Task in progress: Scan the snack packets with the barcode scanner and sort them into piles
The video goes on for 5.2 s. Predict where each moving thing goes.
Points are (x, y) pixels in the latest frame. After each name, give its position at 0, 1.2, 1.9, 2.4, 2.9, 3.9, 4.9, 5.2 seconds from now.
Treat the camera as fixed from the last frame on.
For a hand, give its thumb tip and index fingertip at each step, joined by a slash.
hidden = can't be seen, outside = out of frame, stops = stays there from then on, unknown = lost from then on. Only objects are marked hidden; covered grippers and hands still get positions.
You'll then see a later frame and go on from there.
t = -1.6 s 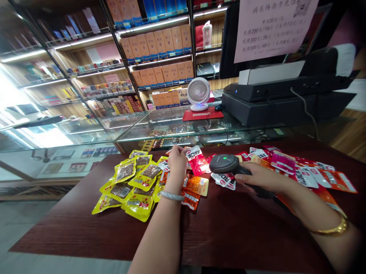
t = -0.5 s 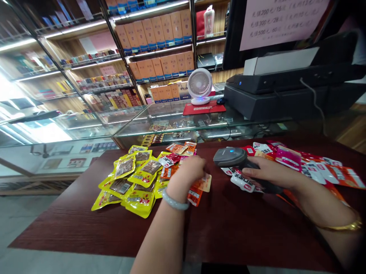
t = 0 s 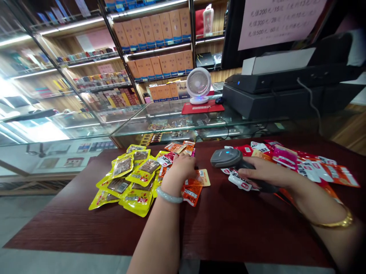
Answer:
black barcode scanner: (233, 161) (236, 159) (231, 163) (222, 166) (221, 169) (209, 154) (214, 157) (213, 157)
orange snack packet: (191, 193) (191, 193) (198, 183) (196, 156) (196, 153) (210, 166) stops
orange snack packet: (199, 178) (220, 170) (219, 176) stops
left hand: (200, 180)/(196, 166) (210, 159)/(208, 148) (197, 169)/(195, 165) (192, 149)/(195, 151) (190, 147)/(193, 147) (191, 167)/(188, 154) (187, 161)/(179, 162) (177, 156)/(175, 154)
right hand: (235, 172)/(234, 172) (238, 171)/(244, 174) (234, 173)/(230, 173) (225, 180)/(219, 174) (224, 183)/(220, 181) (206, 160)/(215, 165) (211, 165)/(218, 169) (211, 166)/(216, 169)

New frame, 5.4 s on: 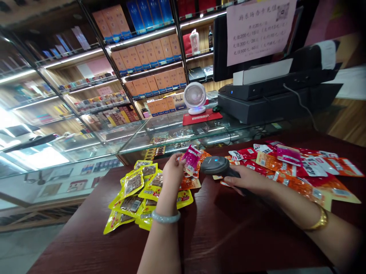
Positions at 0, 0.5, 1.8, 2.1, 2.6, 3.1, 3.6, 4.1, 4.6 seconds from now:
black barcode scanner: (220, 167) (223, 162) (234, 150) (234, 149) (230, 152) (228, 156) (229, 155) (231, 152) (227, 157)
magenta snack packet: (192, 159) (196, 156) (220, 161) (220, 161) (220, 161) hidden hidden hidden hidden
orange snack packet: (204, 156) hidden hidden (204, 147) (231, 171) hidden hidden hidden hidden
orange snack packet: hidden hidden (196, 165) (196, 165) (196, 166) (201, 162) (204, 160) (236, 185) (236, 185)
left hand: (184, 161)/(182, 157) (191, 159)/(191, 156) unknown
right hand: (222, 179)/(223, 180) (225, 173)/(229, 176) (231, 157)/(237, 162) (232, 156)/(238, 162) (229, 161)/(233, 165) (228, 165)/(230, 167) (228, 164)/(232, 168) (230, 160)/(234, 165) (227, 166)/(230, 168)

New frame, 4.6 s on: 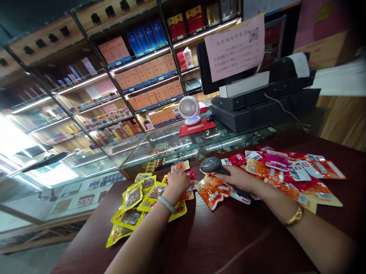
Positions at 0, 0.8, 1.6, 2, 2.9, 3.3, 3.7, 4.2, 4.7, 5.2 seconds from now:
red and white snack packet: (190, 178) (194, 173) (207, 177) (214, 179) (214, 179) (214, 179) hidden hidden hidden hidden
orange snack packet: (181, 166) (181, 166) (181, 166) (181, 166) (191, 169) (189, 173) (212, 191) stops
orange snack packet: (187, 195) (187, 195) (187, 195) (187, 195) (187, 195) (187, 195) (191, 194) (187, 181) (200, 188) (198, 187)
red and white snack packet: hidden hidden (173, 180) (173, 180) (173, 180) (173, 180) (173, 180) (173, 180) (173, 180) (182, 179)
right hand: (215, 176)/(219, 177) (214, 177)/(218, 178) (216, 175)/(220, 176) (216, 174)/(222, 177) (215, 175)/(219, 177) (213, 179)/(216, 179) (213, 178)/(218, 180) (211, 184)/(216, 186) (212, 182)/(212, 180) (212, 182)/(212, 180)

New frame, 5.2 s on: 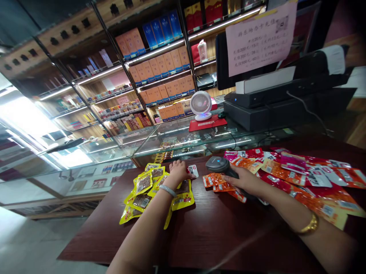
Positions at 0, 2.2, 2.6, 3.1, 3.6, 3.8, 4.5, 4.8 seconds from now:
black barcode scanner: (222, 167) (220, 172) (219, 173) (213, 189) (220, 196) (222, 199) (213, 216) (216, 213)
yellow snack packet: hidden (187, 163) (191, 160) (184, 162) (183, 163) (200, 163) (207, 168) (207, 168)
yellow snack packet: hidden hidden hidden (187, 194) (187, 194) (187, 194) (185, 191) (187, 186)
left hand: (194, 175)/(185, 168) (185, 152)/(185, 155) (186, 152)/(186, 153) (185, 156)/(185, 157) (190, 157)/(190, 157) (203, 160)/(202, 155) (178, 196)/(174, 186) (180, 192)/(175, 186)
right hand: (223, 177)/(221, 176) (221, 182)/(217, 177) (218, 185)/(215, 178) (208, 201)/(212, 201) unknown

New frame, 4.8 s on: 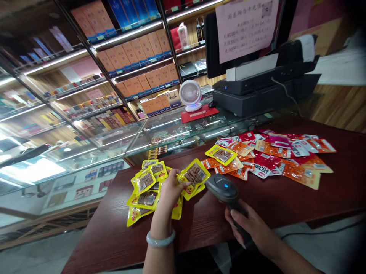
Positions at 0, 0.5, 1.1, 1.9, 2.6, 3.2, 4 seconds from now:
black barcode scanner: (227, 193) (230, 194) (228, 191) (229, 191) (230, 195) (229, 194) (219, 201)
yellow snack packet: (194, 175) (196, 168) (239, 161) stops
yellow snack packet: (193, 190) (193, 190) (191, 181) (193, 189) (193, 180) (224, 168) (224, 168)
left hand: (186, 182)/(180, 177) (193, 175)/(185, 170) (190, 184)/(179, 181) (183, 189)/(183, 186) (181, 180)/(180, 183) (185, 184)/(176, 174) (184, 190)/(176, 187)
right hand: (229, 209)/(228, 214) (232, 210)/(232, 219) (232, 208)/(230, 214) (232, 207)/(231, 213) (235, 210)/(235, 221) (232, 211)/(231, 217) (222, 219)/(223, 224)

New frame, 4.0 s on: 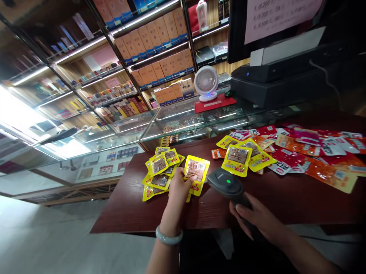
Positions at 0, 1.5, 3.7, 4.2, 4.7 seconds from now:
black barcode scanner: (230, 189) (228, 189) (199, 179) (210, 178) (208, 178)
yellow snack packet: (195, 174) (219, 171) stops
yellow snack packet: hidden (191, 180) (208, 162) stops
yellow snack packet: (158, 164) (158, 164) (176, 153) (213, 143) (213, 143)
left hand: (195, 176)/(187, 173) (188, 183)/(184, 181) (168, 149)/(166, 153) (185, 148)/(179, 146) (169, 152)/(167, 155)
right hand: (233, 205)/(233, 210) (231, 206)/(233, 214) (201, 194)/(199, 190) (211, 193)/(211, 192) (209, 192)/(208, 188)

